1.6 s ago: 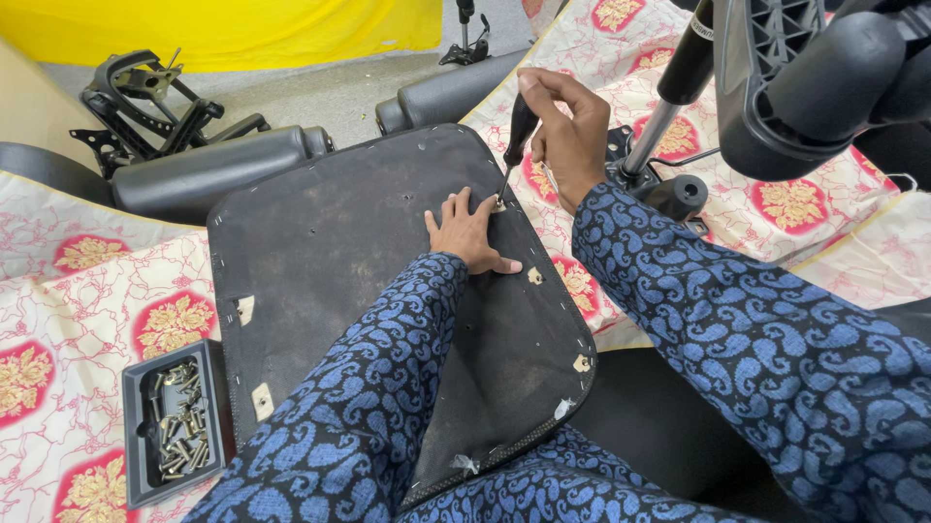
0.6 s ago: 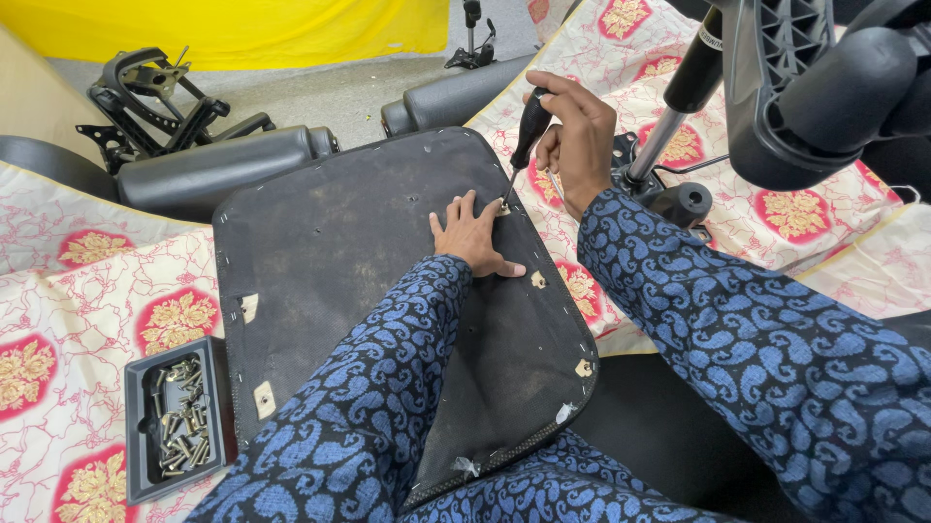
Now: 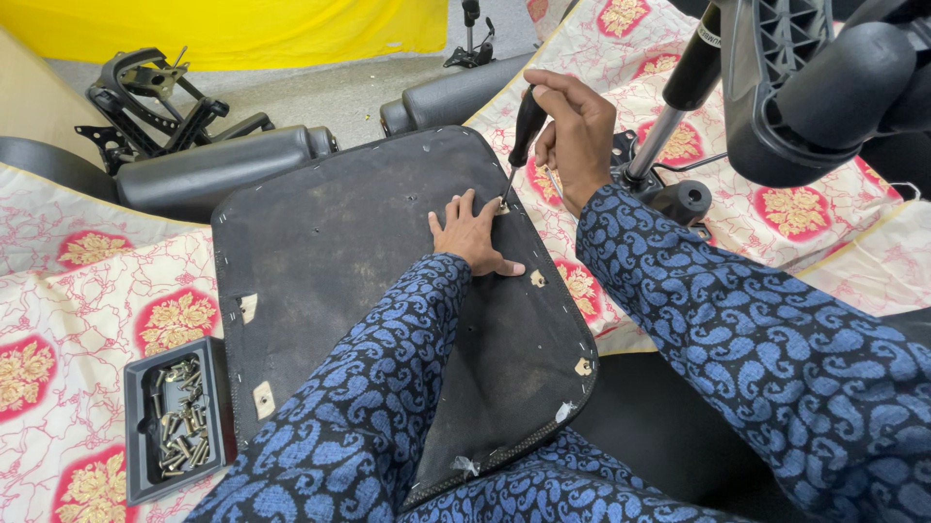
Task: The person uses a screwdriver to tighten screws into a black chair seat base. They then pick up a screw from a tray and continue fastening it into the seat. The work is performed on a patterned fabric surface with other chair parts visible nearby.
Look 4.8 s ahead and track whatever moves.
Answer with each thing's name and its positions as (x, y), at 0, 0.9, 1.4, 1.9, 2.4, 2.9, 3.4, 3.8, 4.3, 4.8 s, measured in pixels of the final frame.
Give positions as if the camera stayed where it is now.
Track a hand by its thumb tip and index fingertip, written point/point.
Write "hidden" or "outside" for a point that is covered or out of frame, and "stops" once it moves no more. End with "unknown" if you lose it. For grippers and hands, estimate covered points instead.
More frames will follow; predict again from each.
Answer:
right hand: (540, 92)/(526, 81) (526, 93)/(523, 78) (524, 91)/(525, 71) (528, 87)/(532, 67) (528, 85)/(531, 75) (542, 87)/(525, 78) (540, 92)/(530, 77) (520, 88)/(520, 71) (516, 87)/(519, 71) (536, 87)/(528, 79)

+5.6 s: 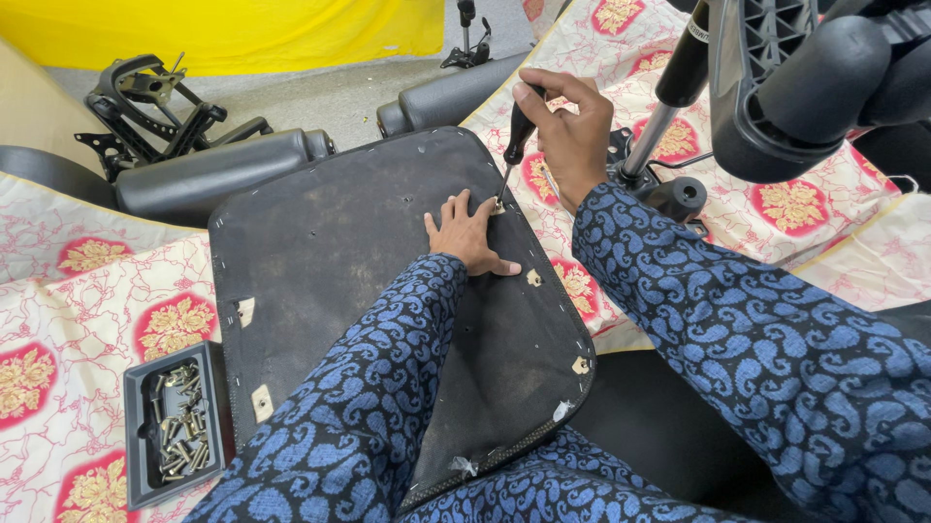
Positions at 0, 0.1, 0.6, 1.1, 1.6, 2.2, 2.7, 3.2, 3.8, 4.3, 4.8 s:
right hand: (519, 89)/(522, 73) (518, 91)/(522, 70) (516, 85)/(519, 69) (522, 89)/(520, 83) (526, 87)/(521, 79) (534, 90)/(528, 75) (534, 94)/(516, 72) (536, 81)/(521, 74) (533, 86)/(514, 79) (532, 86)/(513, 72) (522, 90)/(515, 67)

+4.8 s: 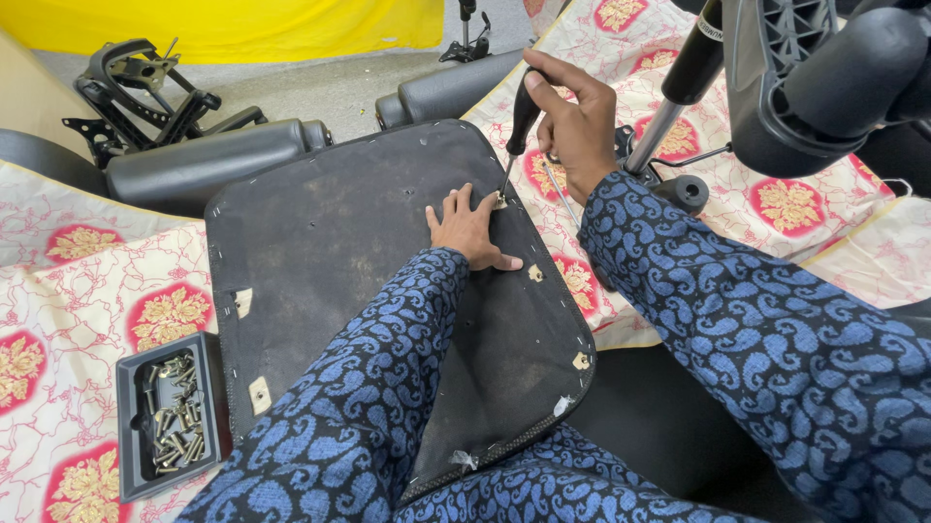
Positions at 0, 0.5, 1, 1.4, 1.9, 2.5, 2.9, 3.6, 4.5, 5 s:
right hand: (532, 82)/(526, 59) (526, 83)/(526, 62) (528, 70)/(528, 57) (550, 82)/(530, 68) (542, 79)/(536, 60) (552, 81)/(539, 63) (540, 73)/(539, 60) (539, 71)/(538, 59) (539, 78)/(531, 62) (525, 86)/(529, 61)

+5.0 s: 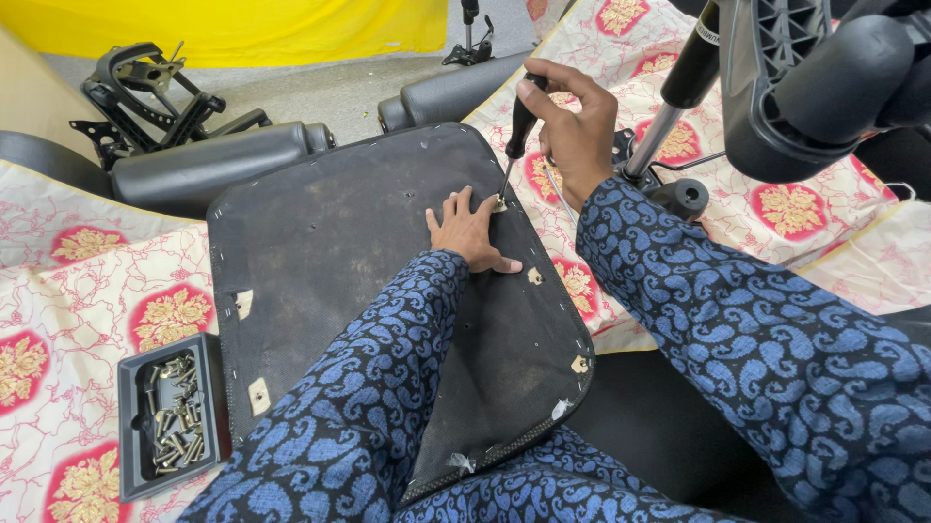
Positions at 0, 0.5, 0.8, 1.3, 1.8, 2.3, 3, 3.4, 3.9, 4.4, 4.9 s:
small black-handled screwdriver: (516, 145) (517, 146) (514, 147) (516, 151) (520, 150) (570, 180) (544, 238) stops
long black-handled screwdriver: (563, 203) (563, 203) (563, 203) (563, 203) (563, 203) (563, 203) (563, 203) (602, 216) (569, 163) (548, 166) (539, 136)
right hand: (523, 90)/(527, 66) (527, 77)/(528, 70) (530, 82)/(527, 65) (525, 82)/(526, 69) (531, 82)/(529, 73) (577, 178)/(590, 167) (592, 274)/(610, 246) (606, 233)/(623, 222) (588, 121)/(622, 91) (538, 123)/(577, 63) (547, 102)/(572, 42)

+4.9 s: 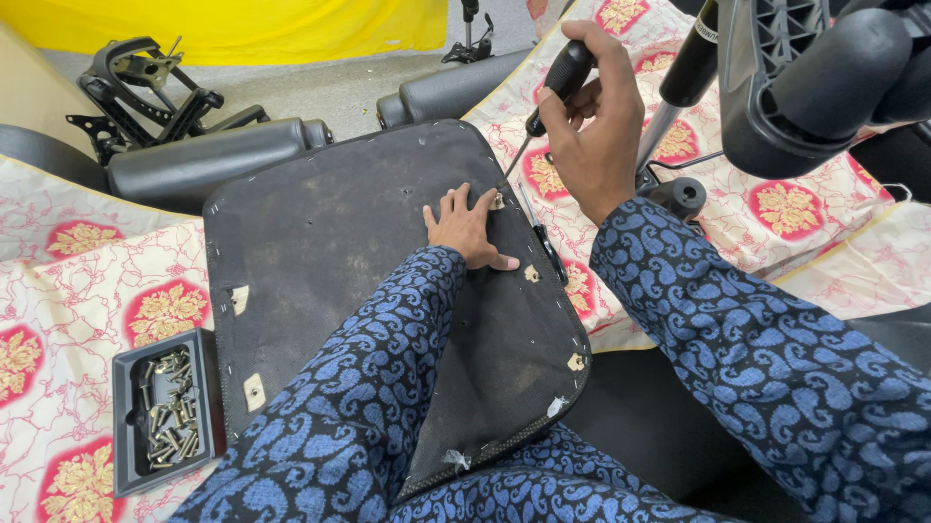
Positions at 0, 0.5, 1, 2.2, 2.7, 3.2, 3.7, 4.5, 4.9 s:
long black-handled screwdriver: (537, 125) (529, 126) (519, 126) (509, 132) (521, 121) (524, 116) (524, 115) (523, 112) (517, 110)
right hand: (546, 96)/(572, 36) (540, 94)/(556, 25) (529, 100)/(542, 23) (519, 104)/(527, 28) (517, 75)/(537, 12) (516, 49)/(535, 21) (520, 55)/(531, 15) (529, 47)/(535, 9) (523, 47)/(525, 10)

